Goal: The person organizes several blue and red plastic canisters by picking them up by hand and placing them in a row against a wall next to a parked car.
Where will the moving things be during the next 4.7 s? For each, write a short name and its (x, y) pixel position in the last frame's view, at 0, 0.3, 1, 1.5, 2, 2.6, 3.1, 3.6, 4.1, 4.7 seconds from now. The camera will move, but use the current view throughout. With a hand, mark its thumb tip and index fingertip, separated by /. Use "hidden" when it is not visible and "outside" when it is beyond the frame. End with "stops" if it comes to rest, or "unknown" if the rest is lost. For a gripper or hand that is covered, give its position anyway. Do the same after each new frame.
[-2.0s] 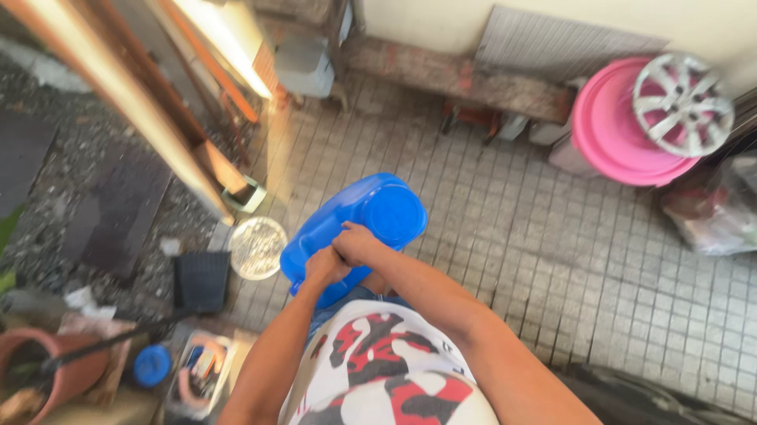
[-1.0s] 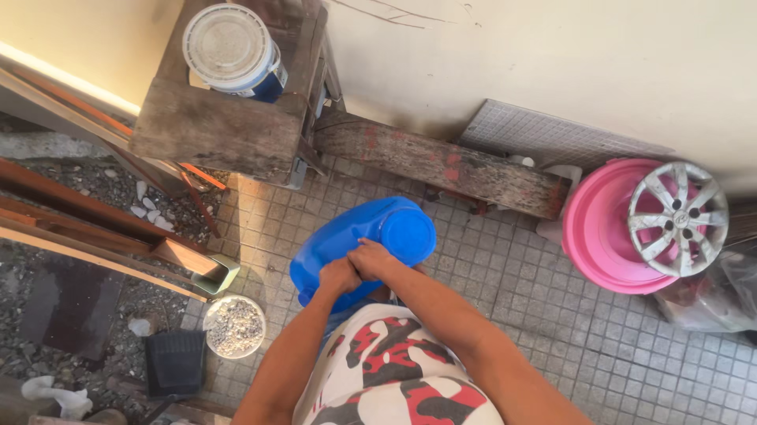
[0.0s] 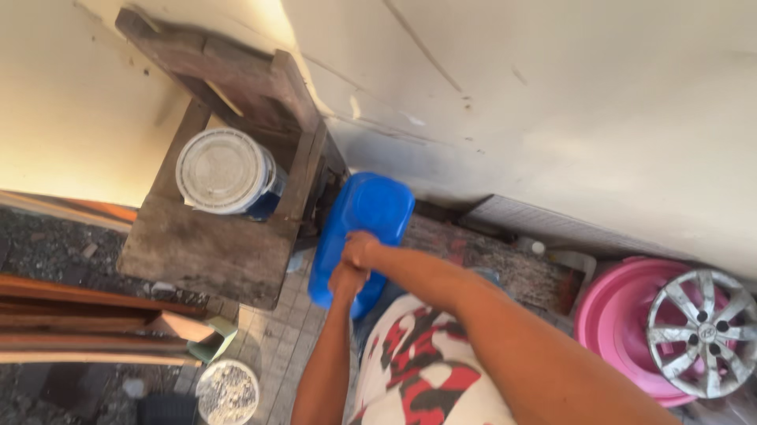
blue plastic canister: (361, 240) (360, 224) (352, 214) (352, 201) (351, 199) (353, 201) stops
left hand: (367, 269)/(360, 270) (366, 250)/(359, 253) (359, 232)/(353, 235) (361, 222)/(345, 219) (359, 213)/(344, 212) (350, 218)/(341, 221) (353, 217)/(347, 225) (347, 209)/(347, 219) (355, 216)/(344, 212) (354, 219)/(350, 217)
right hand: (361, 264)/(356, 259) (364, 246)/(360, 242) (348, 228)/(346, 228) (356, 215)/(341, 201) (360, 210)/(355, 188) (347, 205)/(337, 210) (345, 204)/(343, 215) (341, 202)/(343, 214) (345, 195)/(341, 206) (345, 199)/(346, 212)

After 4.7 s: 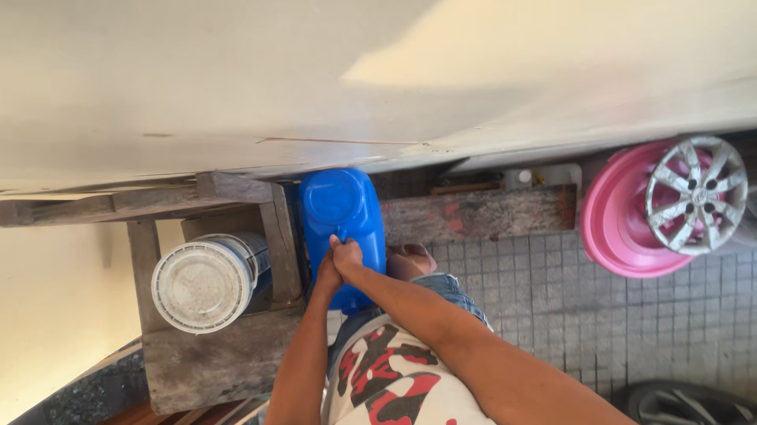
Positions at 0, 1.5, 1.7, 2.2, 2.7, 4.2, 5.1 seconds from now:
left hand: (349, 249)/(343, 245) (477, 255)/(465, 255) (503, 250)/(489, 249) (485, 264)/(473, 265) (411, 357)/(416, 347) (366, 407)/(371, 399) (361, 335)/(345, 329)
right hand: (331, 236)/(337, 244) (520, 209)/(505, 211) (528, 213)/(512, 215) (508, 216)/(494, 219) (432, 321)/(427, 317) (385, 354)/(389, 350) (425, 277)/(422, 280)

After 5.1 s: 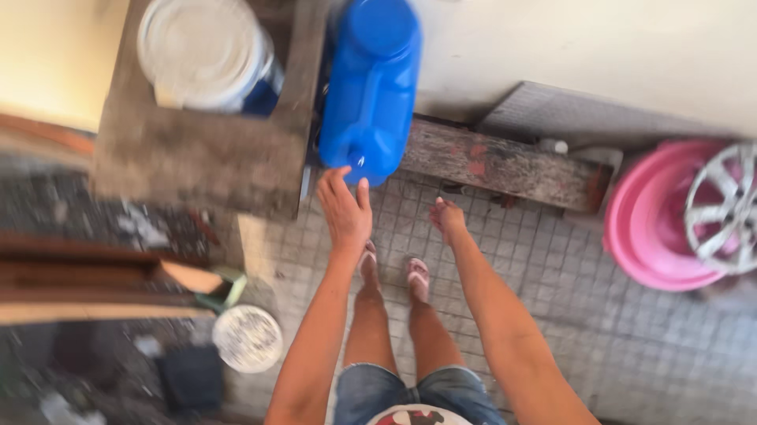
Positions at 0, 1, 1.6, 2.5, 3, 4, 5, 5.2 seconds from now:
blue plastic canister: (370, 89) (372, 91) (368, 101) (363, 109) (356, 104) (362, 99) stops
left hand: (364, 181)/(348, 169) (359, 67)/(368, 94) (359, 75)/(364, 98) (352, 86)/(359, 109) (336, 78)/(346, 101) (427, 82)/(419, 63) (559, 171)/(549, 152) (558, 176)/(548, 152)
right hand: (435, 192)/(429, 200) (403, 158)/(392, 165) (398, 154)/(381, 159) (406, 162)/(386, 163) (407, 164)/(385, 166) (509, 205)/(495, 209) (545, 213)/(530, 211) (542, 209)/(523, 202)

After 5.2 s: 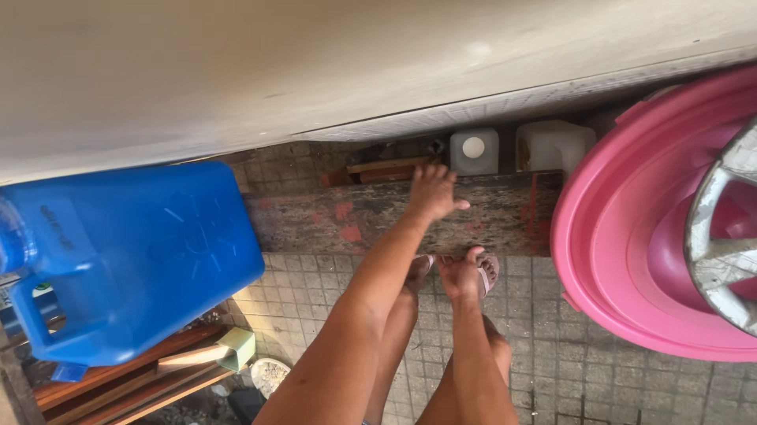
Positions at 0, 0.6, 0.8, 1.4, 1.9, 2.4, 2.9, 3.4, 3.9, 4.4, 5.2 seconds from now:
blue plastic canister: (124, 260) (124, 260) (124, 260) (124, 260) (124, 260) (124, 260) (118, 249) (131, 251) (138, 251) (127, 253) (112, 265)
left hand: (469, 209)/(455, 168) (469, 201)/(447, 164) (461, 196)/(439, 160) (195, 314)/(160, 332) (95, 368)/(85, 363) (53, 331)/(30, 317) (77, 293)/(99, 271) (85, 294)/(114, 279) (109, 294)/(125, 269) (59, 299)/(86, 294) (99, 282)/(110, 283)
right hand: (482, 246)/(458, 236) (478, 241)/(458, 230) (480, 243)/(457, 242) (330, 263)/(327, 256) (157, 315)/(188, 295) (79, 271)/(90, 253) (68, 259)/(88, 273) (79, 253)/(99, 272) (77, 258)/(97, 273) (90, 250)/(122, 275) (15, 322)/(66, 298)

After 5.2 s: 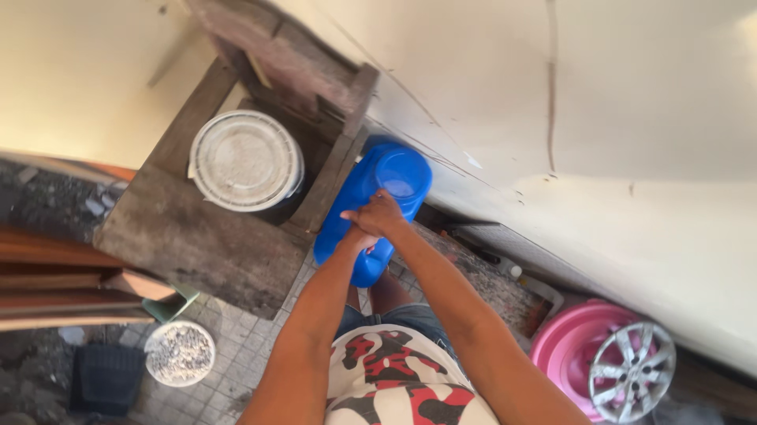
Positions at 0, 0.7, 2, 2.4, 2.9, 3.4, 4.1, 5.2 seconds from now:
blue plastic canister: (371, 213) (383, 224) (418, 238) (417, 238) (417, 246) (415, 245) (406, 244) (389, 245)
left hand: (385, 225)/(385, 228) (392, 241)/(385, 243) (406, 252)/(405, 247) (405, 251)/(409, 256) (395, 232)/(401, 232) (403, 220)/(403, 229) (400, 220)/(406, 229) (386, 207)/(396, 227)
right hand: (346, 218)/(358, 218) (359, 224)/(369, 227) (413, 238)/(412, 235) (409, 259)/(404, 244) (408, 260)/(408, 247) (398, 250)/(398, 236) (395, 247)/(399, 249) (397, 212)/(387, 224)

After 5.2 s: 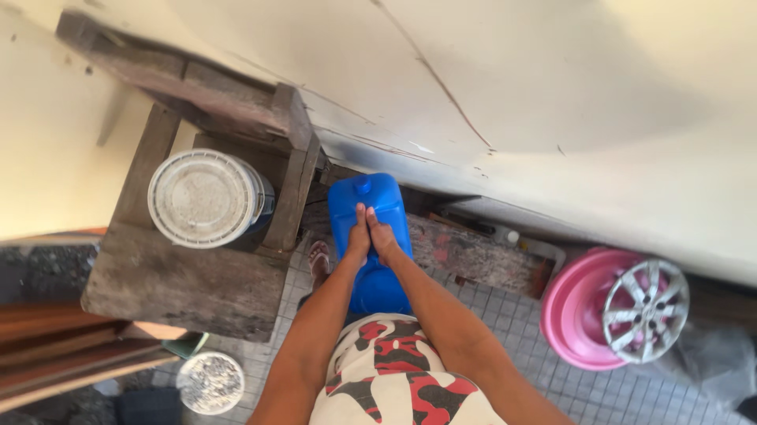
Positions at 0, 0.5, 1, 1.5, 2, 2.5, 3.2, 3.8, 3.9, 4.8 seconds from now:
blue plastic canister: (371, 242) (349, 240) (346, 230) (351, 225) (351, 213) (351, 204) (348, 195) stops
left hand: (359, 207)/(376, 223) (359, 199)/(359, 221) (354, 187)/(355, 212) (356, 184)/(360, 200) (317, 206)/(315, 203) (261, 332)/(266, 326) (318, 386)/(324, 381) (326, 389)/(333, 385) (328, 392)/(335, 387) outside
right hand: (369, 209)/(365, 222) (365, 202)/(355, 214) (361, 193)/(349, 208) (364, 188)/(358, 202) (358, 175)/(343, 195) (366, 195)/(364, 203) (380, 300)/(378, 310) (374, 305)/(373, 310) (362, 307)/(363, 313) outside

